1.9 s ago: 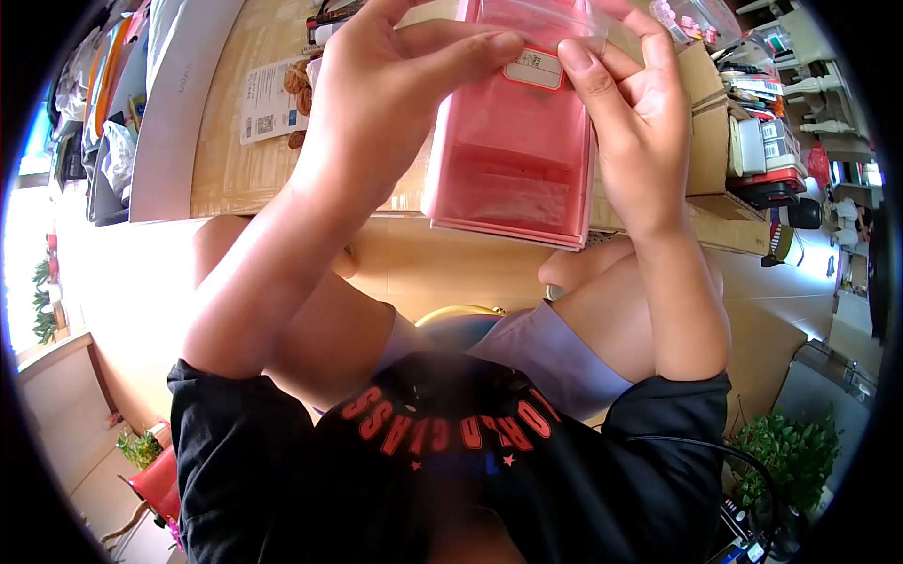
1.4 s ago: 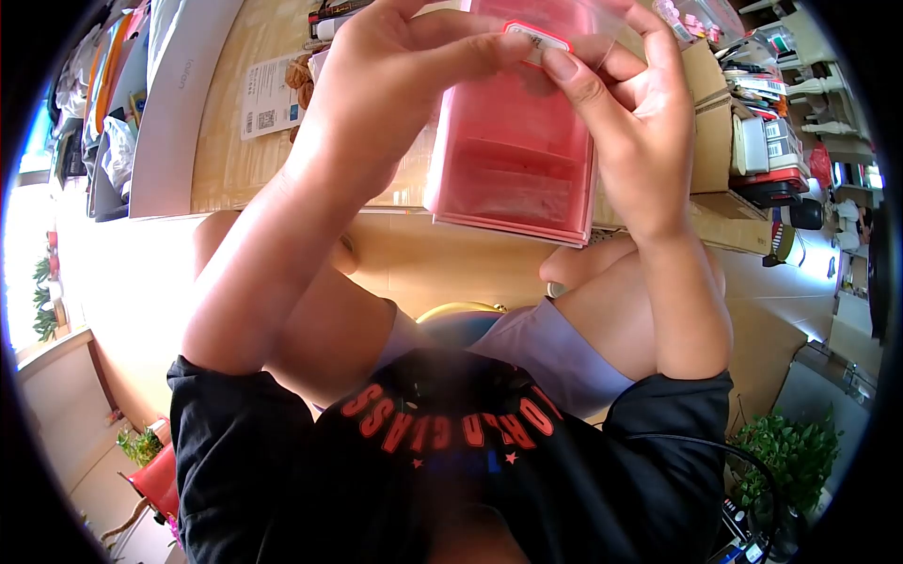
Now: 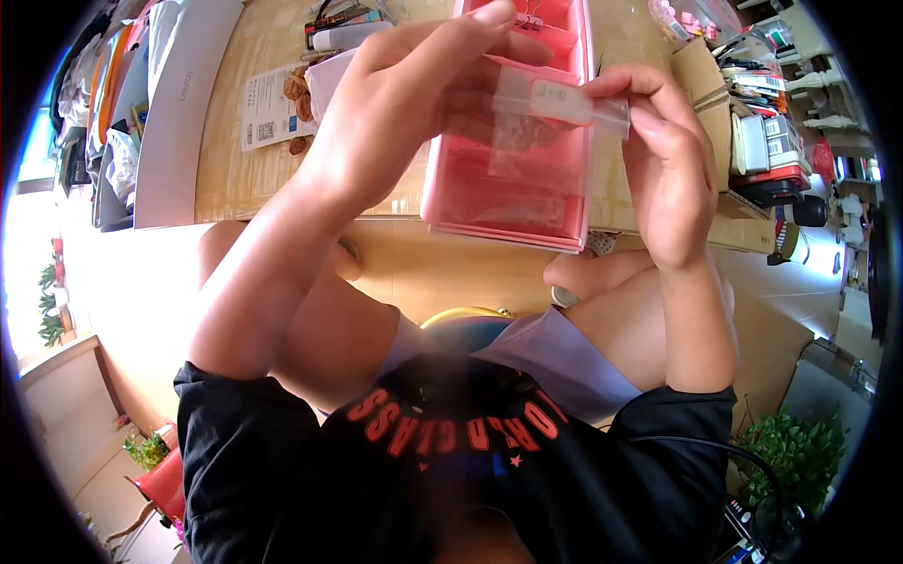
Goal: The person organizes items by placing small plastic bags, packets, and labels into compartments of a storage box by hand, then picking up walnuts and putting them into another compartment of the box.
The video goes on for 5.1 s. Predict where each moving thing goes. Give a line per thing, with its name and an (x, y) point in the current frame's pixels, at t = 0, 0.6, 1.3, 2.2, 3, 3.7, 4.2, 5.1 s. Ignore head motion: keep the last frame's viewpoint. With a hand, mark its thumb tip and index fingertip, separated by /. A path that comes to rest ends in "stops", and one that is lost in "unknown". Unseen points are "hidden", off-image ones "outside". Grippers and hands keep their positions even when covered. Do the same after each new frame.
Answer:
small clear zip bag with red-bordered label: (550, 116) (556, 91) (559, 95) (530, 179) hidden hidden hidden hidden
clear bag with black Nike logo: hidden hidden hidden (379, 119) (379, 119) (373, 124) (351, 92) (492, 180)
left hand: (495, 20)/(537, 54) (522, 82)/(521, 56) (491, 64)/(512, 66) (456, 194)/(485, 186) (470, 236)/(461, 235) (321, 106)/(321, 98) (299, 70)/(303, 63) (468, 151)/(469, 124)
right hand: (643, 103)/(598, 80) (596, 100)/(586, 73) (632, 99)/(602, 85) (590, 194)/(564, 177) (528, 228)/(546, 208) (490, 157)/(521, 163) (482, 144)/(508, 147) (554, 182)/(546, 168)

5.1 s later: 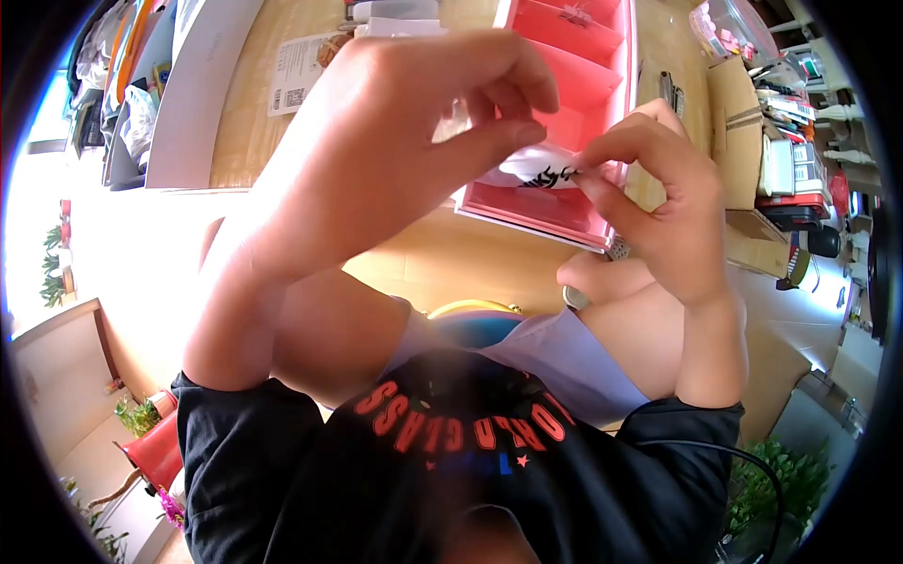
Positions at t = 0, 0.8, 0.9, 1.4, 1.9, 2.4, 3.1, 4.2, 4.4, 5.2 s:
clear bag with black Nike logo: (533, 169) (556, 158) (557, 164) (557, 164) (549, 163) (553, 169) (550, 171) (553, 187) stops
small clear zip bag with handwritten label: hidden hidden hidden hidden hidden hidden hidden (521, 120) (545, 126) (555, 170)
left hand: (524, 134)/(528, 106) (521, 140)/(537, 112) (524, 142)/(550, 103) (533, 133)/(555, 106) (527, 132)/(534, 118) (525, 134)/(553, 113) (421, 140)/(417, 103) (535, 54)/outside (555, 68)/(539, 14) (583, 98)/(565, 63)
right hand: (598, 178)/(594, 163) (597, 163)/(599, 137) (594, 164)/(593, 126) (613, 174)/(603, 140) (552, 236)/(551, 214) (557, 259)/(565, 210) (573, 248)/(568, 218) (582, 149)/(568, 129) (595, 126)/(568, 107) (612, 102)/(575, 105)

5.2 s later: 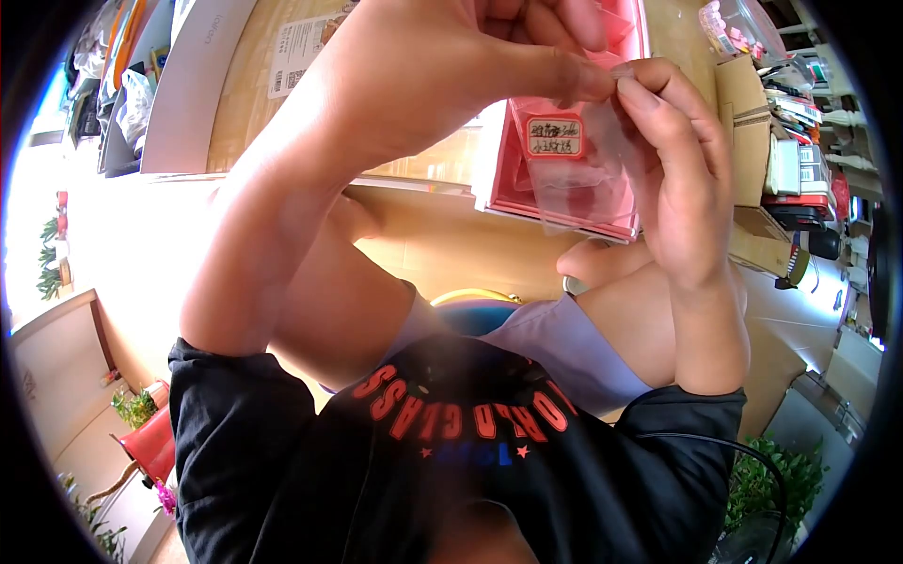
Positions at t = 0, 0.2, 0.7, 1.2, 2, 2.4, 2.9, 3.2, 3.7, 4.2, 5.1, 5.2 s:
small clear zip bag with handwritten label: (576, 155) (576, 155) (573, 137) (601, 100) (620, 114) (614, 113) (606, 114) (617, 108) (674, 87) (709, 202) (675, 172) (671, 167)
sheet of red-bordered sticker labels: hidden hidden hidden hidden hidden hidden outside outside outside outside (600, 21) (599, 23)
red-bordered handwritten sticker: hidden hidden hidden hidden hidden hidden hidden hidden hidden (621, 75) (647, 31) (644, 34)
left hand: (609, 83)/(590, 48) (607, 84)/(591, 49) (530, 24)/(505, 36) outside outside outside outside outside outside outside (568, 54)/outside (567, 54)/outside
right hand: (635, 90)/(596, 90) (634, 81)/(601, 97) (632, 81)/(614, 105) (675, 59)/(656, 43) (692, 74)/(658, 47) (681, 74)/(649, 51) (669, 66)/(649, 57) (684, 64)/(662, 51) (745, 74)/(712, 46) (692, 73)/(653, 19) (670, 64)/(675, 14) (662, 61)/(673, 14)

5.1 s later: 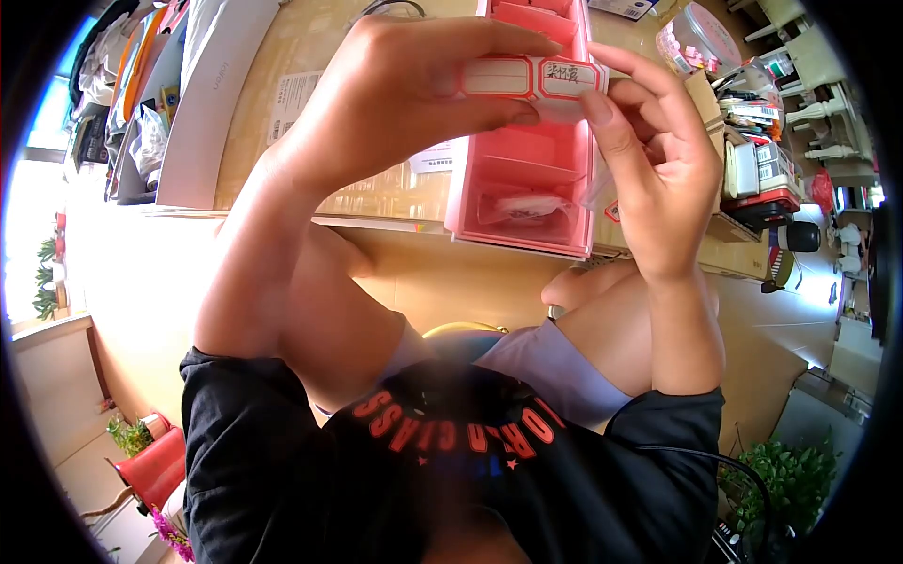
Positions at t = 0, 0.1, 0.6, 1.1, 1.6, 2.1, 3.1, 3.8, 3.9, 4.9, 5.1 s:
small clear zip bag with handwritten label: (600, 190) (596, 187) (589, 201) (594, 193) (649, 179) (624, 163) (584, 99) (587, 95) stops
sheet of red-bordered sticker labels: (519, 82) (519, 83) (518, 103) (510, 106) (425, 46) (353, 8) stops
red-bordered handwritten sticker: (569, 78) (567, 80) (568, 106) (574, 101) (625, 72) (626, 77) (603, 95) (587, 91) (585, 89) stops
left hand: (508, 106)/(537, 50) (508, 107)/(534, 50) (503, 125)/(540, 72) (505, 123)/(542, 77) outside (565, 185)/(572, 152) (559, 121)/(553, 67) (556, 127)/(557, 80) stops
right hand: (587, 102)/(590, 57) (582, 100)/(588, 58) (563, 127)/(575, 78) (571, 120)/(588, 88) (645, 78)/(605, 69) (648, 75)/(609, 67) (604, 117)/(610, 110) (586, 122)/(589, 115) (586, 124)/(589, 112) (590, 117)/(586, 95) (589, 118)/(586, 98)

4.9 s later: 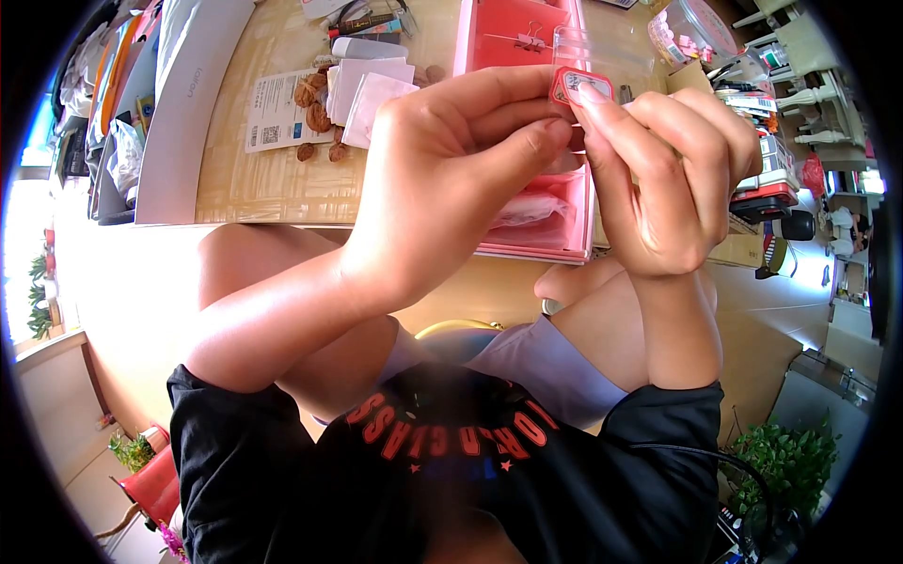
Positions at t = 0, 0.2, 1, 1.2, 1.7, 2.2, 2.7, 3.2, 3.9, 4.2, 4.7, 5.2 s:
small clear zip bag with handwritten label: (590, 90) (584, 90) (588, 91) (589, 92) (587, 93) (555, 121) (560, 92) (550, 122) (546, 114) (552, 118) (569, 122) (566, 115)
red-bordered handwritten sticker: (586, 89) (581, 89) (583, 89) (584, 89) (578, 90) (553, 106) (547, 83) (537, 114) (530, 96) (540, 111) (550, 102) (548, 101)
right hand: (592, 117)/(592, 96) (591, 119)/(592, 99) (588, 123)/(586, 94) (587, 122)/(585, 96) (585, 123)/(580, 91) (567, 144)/(576, 106) (628, 81)/(609, 65) (612, 102)/(594, 102) (614, 99)/(590, 101) (612, 105)/(589, 105) (639, 106)/(611, 103) (631, 117)/(612, 126)

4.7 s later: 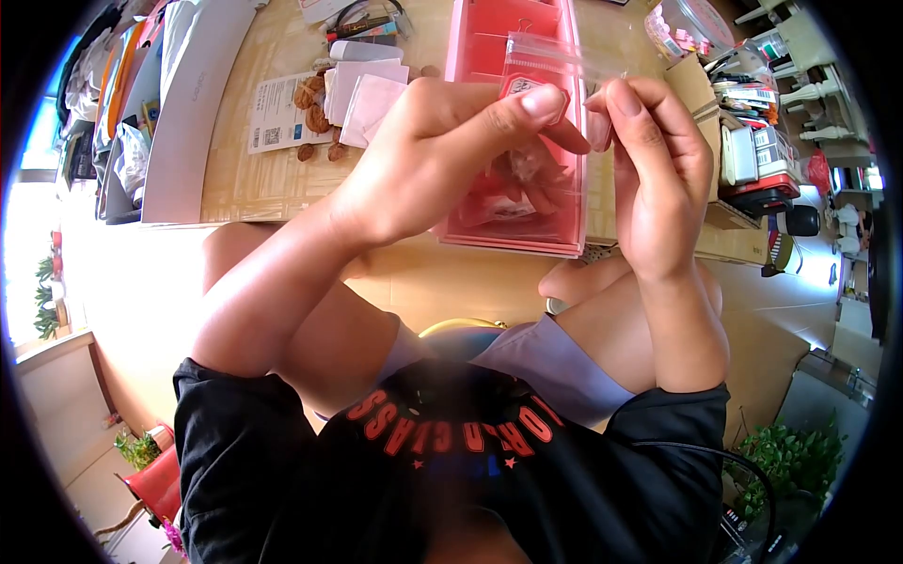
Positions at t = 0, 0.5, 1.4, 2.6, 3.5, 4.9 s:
small clear zip bag with handwritten label: (550, 113) (548, 106) (535, 212) (505, 221) stops
sheet of red-bordered sticker labels: (322, 8) hidden hidden hidden hidden (309, 25)
zip bag with printed white card: (371, 109) (371, 109) (371, 109) (392, 80) (495, 95) (504, 90)
left hand: (558, 96)/(561, 147) (567, 145)/(558, 151) (350, 11)/(360, 14) (370, 21)/(366, 26) (501, 38)/(498, 41) (302, 20)/(270, 22)
right hand: (621, 94)/(593, 93) (612, 105)/(595, 116) (582, 206)/(568, 181) (518, 126)/(486, 86) (615, 79)/(550, 66) (564, 92)/(536, 95)

